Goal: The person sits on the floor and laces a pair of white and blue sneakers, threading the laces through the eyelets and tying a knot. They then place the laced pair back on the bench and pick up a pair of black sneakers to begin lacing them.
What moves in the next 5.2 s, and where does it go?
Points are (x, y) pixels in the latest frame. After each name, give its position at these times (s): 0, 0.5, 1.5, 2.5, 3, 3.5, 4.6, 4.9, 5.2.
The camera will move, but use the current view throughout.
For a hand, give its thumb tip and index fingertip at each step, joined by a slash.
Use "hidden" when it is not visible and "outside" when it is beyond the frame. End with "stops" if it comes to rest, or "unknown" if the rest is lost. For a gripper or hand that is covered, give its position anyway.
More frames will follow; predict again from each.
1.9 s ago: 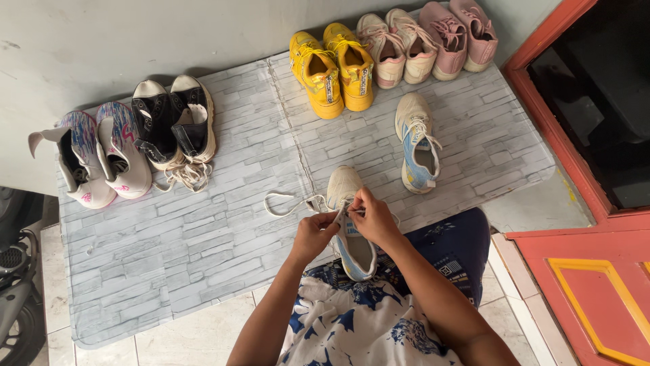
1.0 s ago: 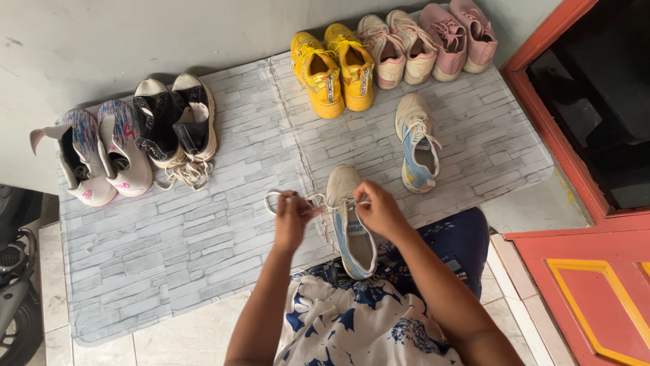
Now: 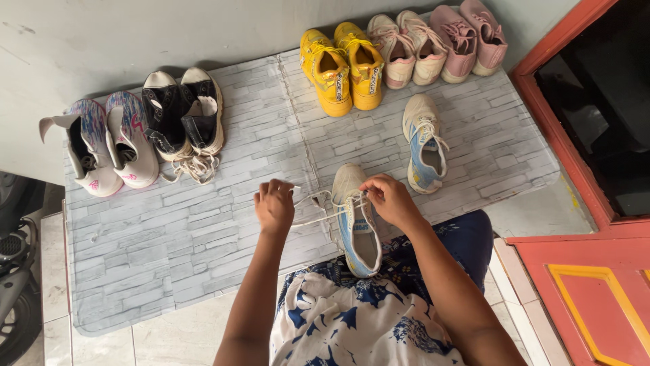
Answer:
white shoelace: (327, 211) (330, 211) (325, 200) (323, 200) (364, 205) (352, 205) stops
left hand: (291, 193)/(292, 189) (297, 187)/(300, 185) (359, 207)/(359, 205) (363, 209)/(362, 204) (343, 209)/(337, 197) (341, 215)/(336, 202) (318, 212)/(315, 210) (333, 210)/(327, 205) (356, 227)/(345, 212)
right hand: (367, 193)/(362, 189) (364, 220)/(369, 207) (376, 215)/(370, 209) (374, 206)/(370, 206) (464, 171)/(466, 169) (368, 212)/(368, 207) (389, 216)/(391, 212) (385, 204)/(388, 197) (367, 209)/(366, 206)

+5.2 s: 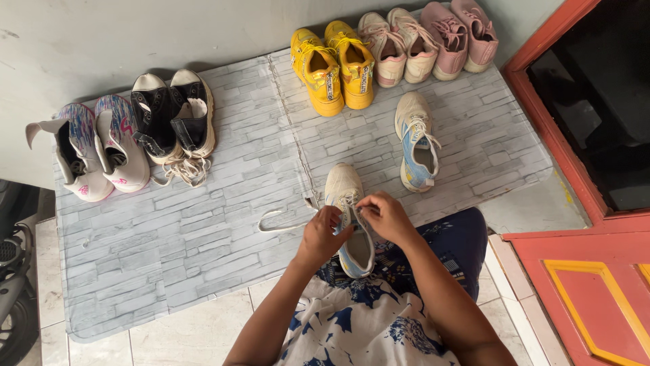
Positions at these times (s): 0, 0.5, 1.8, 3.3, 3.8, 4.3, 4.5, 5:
white shoelace: (343, 206) (338, 209) (332, 208) (325, 217) (343, 204) (325, 209) (322, 209) (357, 211)
left hand: (351, 228)/(340, 214) (337, 224)/(337, 218) (315, 205)/(317, 203) (274, 214)/(274, 213) (331, 212)/(334, 205) (351, 216)/(353, 213) (352, 217)/(353, 215) (355, 224)/(342, 204)
right hand: (362, 210)/(360, 207) (348, 218)/(349, 214) (354, 219)/(349, 209) (361, 206)/(357, 201) (366, 222)/(364, 213) (366, 223)/(361, 218) (368, 220)/(361, 218) (406, 184)/(402, 186)

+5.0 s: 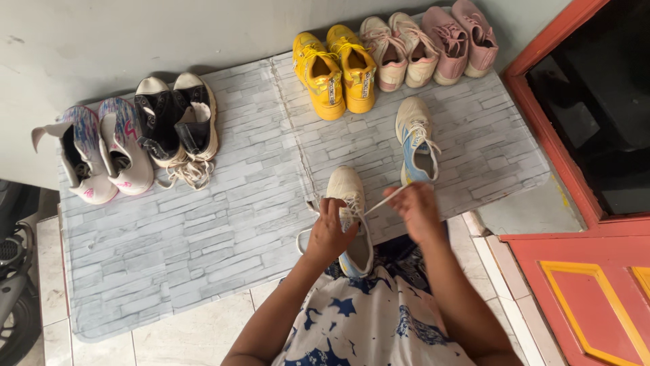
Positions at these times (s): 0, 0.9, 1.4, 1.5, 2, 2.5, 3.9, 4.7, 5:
white shoelace: (357, 211) (349, 212) (347, 210) (346, 210) (344, 210) (344, 209) (335, 214) (345, 210) (348, 211)
left hand: (356, 225)/(343, 205) (334, 223)/(330, 206) (335, 223)/(329, 212) (344, 232)/(332, 217) (335, 228)/(336, 225) (336, 229)/(337, 226) (314, 259)/(319, 249) (337, 221)/(337, 216) (349, 226)/(350, 221)
right hand: (406, 186)/(402, 188) (376, 215)/(377, 211) (388, 209)/(395, 199) (384, 206)/(389, 200) (348, 226)/(349, 222) (346, 225)/(349, 222) (353, 204)/(347, 199) (356, 232)/(361, 222) (367, 227)/(362, 221)

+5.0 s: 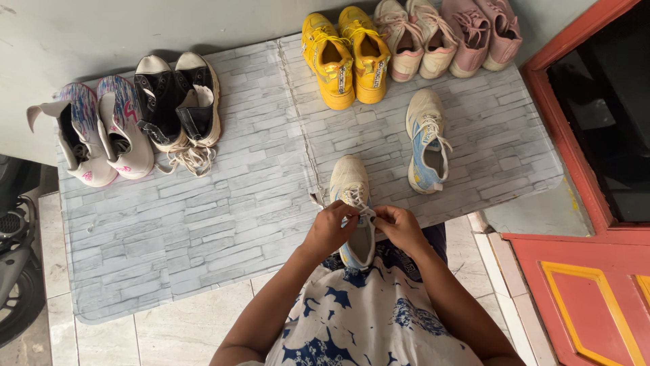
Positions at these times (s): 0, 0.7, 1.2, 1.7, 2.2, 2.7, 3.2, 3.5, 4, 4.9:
white shoelace: (354, 202) (354, 201) (355, 200) (369, 210) (355, 201) (354, 201) (355, 201) stops
left hand: (355, 218)/(357, 213) (361, 219)/(357, 216) (361, 215)/(359, 212) (337, 213)/(337, 208) (338, 221)/(337, 219) (338, 205)/(336, 200) (353, 204)/(354, 178) (354, 204)/(352, 188) (353, 202)/(353, 196) (347, 207)/(348, 203)
right hand: (373, 219)/(369, 213) (370, 221)/(366, 216) (379, 211)/(375, 209) (468, 171)/(473, 166) (374, 222)/(373, 216) (374, 201)/(374, 196) (364, 202)/(366, 196) (365, 207)/(369, 199) (366, 208)/(373, 203) (388, 195)/(389, 204)

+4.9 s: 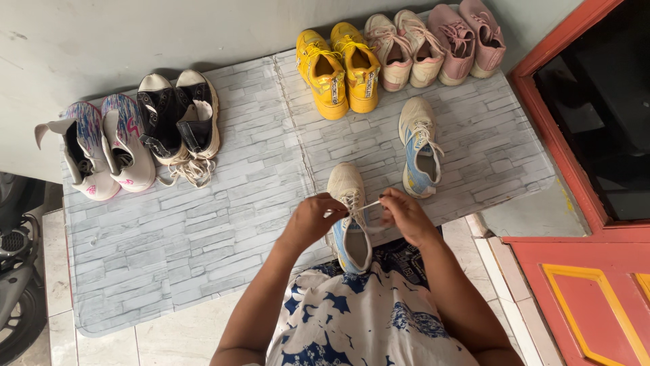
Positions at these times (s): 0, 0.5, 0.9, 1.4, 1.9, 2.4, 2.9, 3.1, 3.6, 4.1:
left hand: (344, 213)/(345, 209) (332, 225)/(336, 215) (341, 223)/(342, 219) (340, 215)/(344, 220) (346, 201)/(355, 205) (357, 214)/(354, 208) (361, 213)/(352, 199) (361, 214)/(355, 197) (355, 213)/(354, 194) (353, 209)/(360, 200)
right hand: (384, 201)/(385, 209) (383, 216)/(382, 206) (369, 224)/(369, 220) (376, 211)/(372, 219) (377, 197)/(368, 202) (368, 206)/(369, 198) (365, 212)/(360, 203) (369, 205)/(364, 200) (369, 216)/(363, 212) (364, 210)/(367, 205)

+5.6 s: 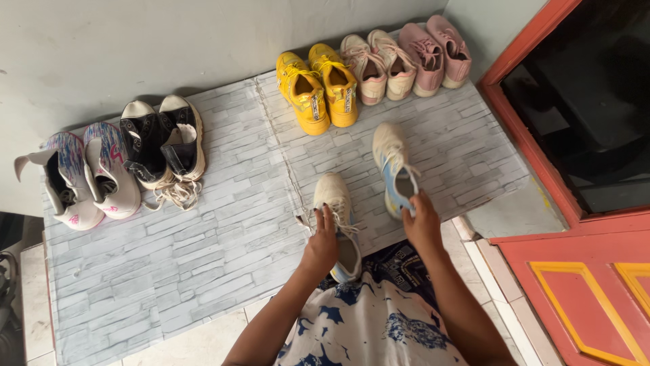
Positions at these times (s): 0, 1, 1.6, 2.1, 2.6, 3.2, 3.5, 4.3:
white and blue sneaker: (336, 226) (314, 193) (219, 151) (207, 143) (192, 96) stops
white and blue sneaker: (396, 171) (351, 188) (249, 139) (233, 131) (215, 82) stops
black sneaker with white toe cap: (145, 144) (145, 144) (145, 144) (145, 144) (145, 144) (130, 129) (140, 136) (262, 139)
black sneaker with white toe cap: (183, 138) (183, 138) (183, 138) (183, 138) (183, 138) (170, 123) (180, 129) (309, 135)
bundle of loose white laces: (176, 194) (176, 194) (176, 194) (176, 194) (176, 194) (176, 194) (172, 166) (300, 192)
left hand: (329, 244)/(322, 208) (337, 242)/(329, 230) (250, 192)/(244, 181) (238, 178)/(232, 169) (167, 163)/(148, 143) (185, 173)/(157, 153) (164, 176)/(161, 169) (281, 199)/(277, 192)
right hand: (404, 207)/(410, 206) (377, 238)/(370, 219) (285, 178)/(279, 164) (264, 165)/(258, 152) (209, 154)/(199, 132) (191, 166)/(191, 145) (199, 164)/(198, 154) (323, 192)/(326, 174)

